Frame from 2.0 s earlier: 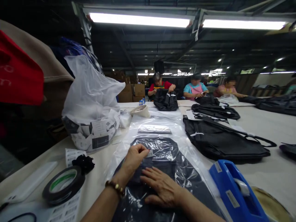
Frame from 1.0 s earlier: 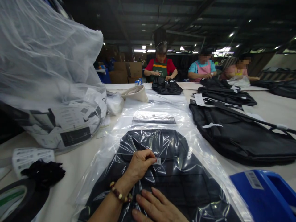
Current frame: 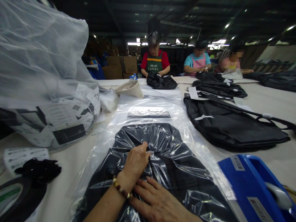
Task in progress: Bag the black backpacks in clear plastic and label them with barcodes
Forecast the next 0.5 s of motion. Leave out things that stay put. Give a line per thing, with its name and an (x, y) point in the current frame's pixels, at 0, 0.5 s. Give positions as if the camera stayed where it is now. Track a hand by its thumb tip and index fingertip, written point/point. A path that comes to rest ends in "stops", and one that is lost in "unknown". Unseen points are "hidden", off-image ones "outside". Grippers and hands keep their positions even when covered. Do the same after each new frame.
right hand: (136, 214)/(127, 197) outside/(127, 201)

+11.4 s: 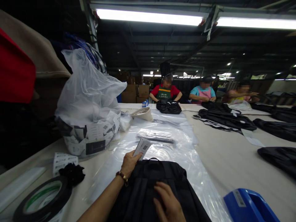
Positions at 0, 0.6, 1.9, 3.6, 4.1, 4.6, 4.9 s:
black backpack: hidden (145, 194) (144, 203) (155, 206) (153, 186) (152, 211) (151, 217)
black hang tag with barcode: (142, 148) (137, 152) (155, 201) outside stops
left hand: (142, 153)/(142, 152) (136, 158)/(138, 161) (137, 193)/(134, 188) (111, 195)/(112, 184) (128, 173)/(121, 172) (126, 193)/(122, 192) (128, 185)/(122, 173)

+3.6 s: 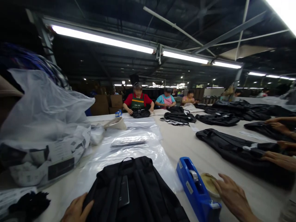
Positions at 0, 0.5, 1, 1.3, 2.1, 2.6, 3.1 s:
black backpack: (132, 194) (129, 181) (128, 196) (128, 202) (134, 185) (133, 182) (132, 185)
left hand: (89, 199)/(89, 194) (105, 177)/(97, 182) (104, 191)/(100, 195) (105, 185)/(98, 181) (128, 170)/(125, 180) (129, 170)/(125, 181) (124, 162)/(123, 165)
right hand: (214, 182)/(211, 181) (157, 172)/(158, 170) (158, 180)/(161, 188) (160, 187)/(162, 194) (138, 168)/(133, 161) (134, 161)/(132, 156) (134, 150)/(135, 155)

